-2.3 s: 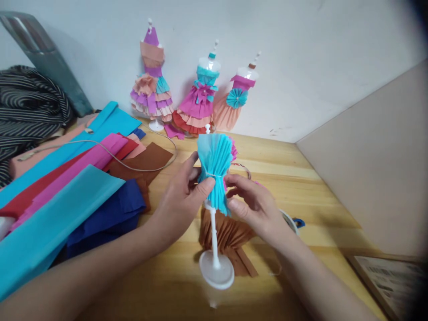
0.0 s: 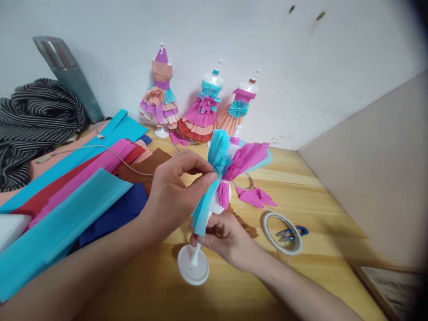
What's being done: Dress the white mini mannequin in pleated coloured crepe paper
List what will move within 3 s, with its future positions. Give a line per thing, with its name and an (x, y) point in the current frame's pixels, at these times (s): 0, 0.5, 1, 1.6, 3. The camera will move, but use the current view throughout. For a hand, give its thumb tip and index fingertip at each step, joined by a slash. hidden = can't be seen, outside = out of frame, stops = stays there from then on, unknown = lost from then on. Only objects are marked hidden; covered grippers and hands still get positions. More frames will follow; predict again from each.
white mini mannequin with turquoise and pink pleated paper: (217, 191) (215, 193) (215, 190) (203, 188) (205, 186)
left hand: (212, 175)/(210, 178) (212, 179)/(212, 184) (208, 170)/(204, 178) (198, 162)/(200, 172) (193, 158)/(194, 187)
right hand: (192, 241)/(196, 246) (191, 241)/(195, 248) (191, 239)/(198, 240) (190, 233)/(199, 226) (194, 223)/(191, 217)

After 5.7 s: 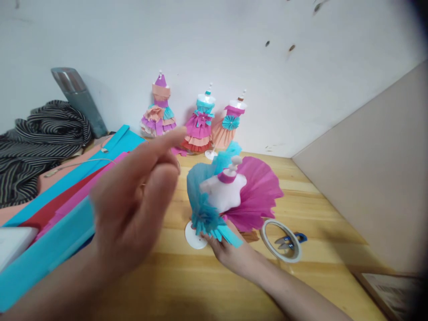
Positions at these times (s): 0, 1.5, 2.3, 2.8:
white mini mannequin with turquoise and pink pleated paper: (219, 201) (216, 205) (225, 187) (244, 171)
right hand: (202, 230)/(195, 235) (202, 234)/(190, 237) (200, 229)/(196, 232) (210, 197)/(206, 197)

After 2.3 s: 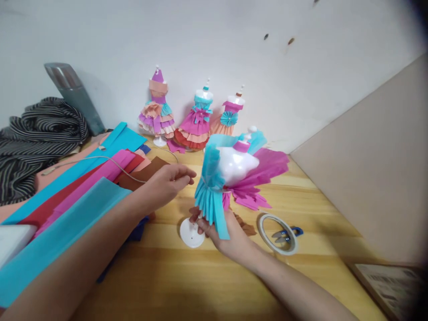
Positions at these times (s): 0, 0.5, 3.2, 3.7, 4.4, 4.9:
white mini mannequin with turquoise and pink pleated paper: (223, 183) (241, 166) (243, 199) (244, 201) (213, 191) (213, 189)
left hand: (196, 180)/(198, 178) (195, 177)/(196, 174) (225, 207)/(222, 201) (229, 207)/(220, 203) (208, 183)/(204, 189) (207, 186)/(212, 192)
right hand: (198, 224)/(194, 227) (207, 192)/(204, 192) (193, 226)/(194, 228) (192, 225)/(188, 222) (190, 238)/(190, 241) (195, 235)/(191, 241)

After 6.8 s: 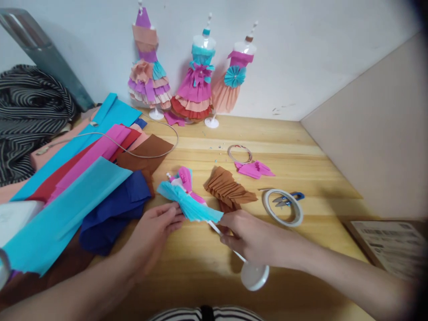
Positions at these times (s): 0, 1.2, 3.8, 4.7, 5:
white tape roll: (282, 208) (282, 208) (282, 208) (287, 198) (290, 197)
left hand: (186, 206)/(190, 209) (180, 206)/(174, 213) (283, 272)/(288, 276) (346, 316)/(336, 294) (319, 320)/outside
right hand: (227, 238)/(225, 241) (222, 247)/(226, 257) (285, 174)/(275, 166) (288, 184)/(279, 182) (262, 196)/(248, 189)

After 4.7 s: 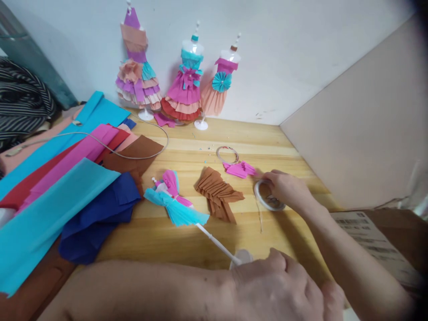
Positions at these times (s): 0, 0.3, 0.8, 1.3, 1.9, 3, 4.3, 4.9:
brown pleated crepe paper: (217, 192) (217, 192) (216, 191) (207, 193) (209, 196) (295, 148) (233, 191) (228, 185)
white tape roll: (270, 195) (273, 194) (284, 190) stops
left hand: (319, 297)/(311, 278) (298, 304)/(293, 307) (258, 275)/(247, 277) (255, 302)/(246, 288) (252, 295)/(242, 289) (215, 171)/(236, 194) (218, 176)/(214, 135) (210, 163)/(211, 149)
right hand: (271, 182)/(263, 182) (248, 195)/(235, 189) (233, 190)/(234, 192) (208, 183)/(194, 173) (207, 181)/(190, 176) (307, 124)/(299, 105) (222, 165)/(218, 163) (224, 164)/(226, 151)

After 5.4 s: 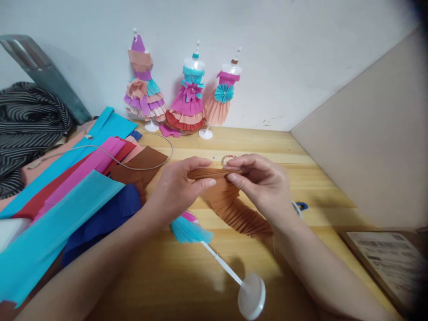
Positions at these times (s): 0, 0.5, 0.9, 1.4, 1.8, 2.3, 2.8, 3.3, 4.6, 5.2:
left hand: (215, 180)/(214, 165) (213, 183)/(215, 172) (209, 181)/(214, 179) (208, 177)/(210, 177) (208, 175)/(211, 174) (209, 176)/(218, 171) (214, 179)/(219, 168) (215, 178)/(224, 171) (213, 177)/(215, 174) (212, 175)/(215, 170)
right hand: (227, 174)/(229, 168) (223, 177)/(223, 173) (224, 179)/(222, 175) (225, 176)/(230, 177) (227, 173)/(231, 175) (233, 172)/(232, 172) (228, 172)/(231, 173) (227, 173)/(229, 172) (223, 176)/(229, 174) (230, 172)/(232, 169)

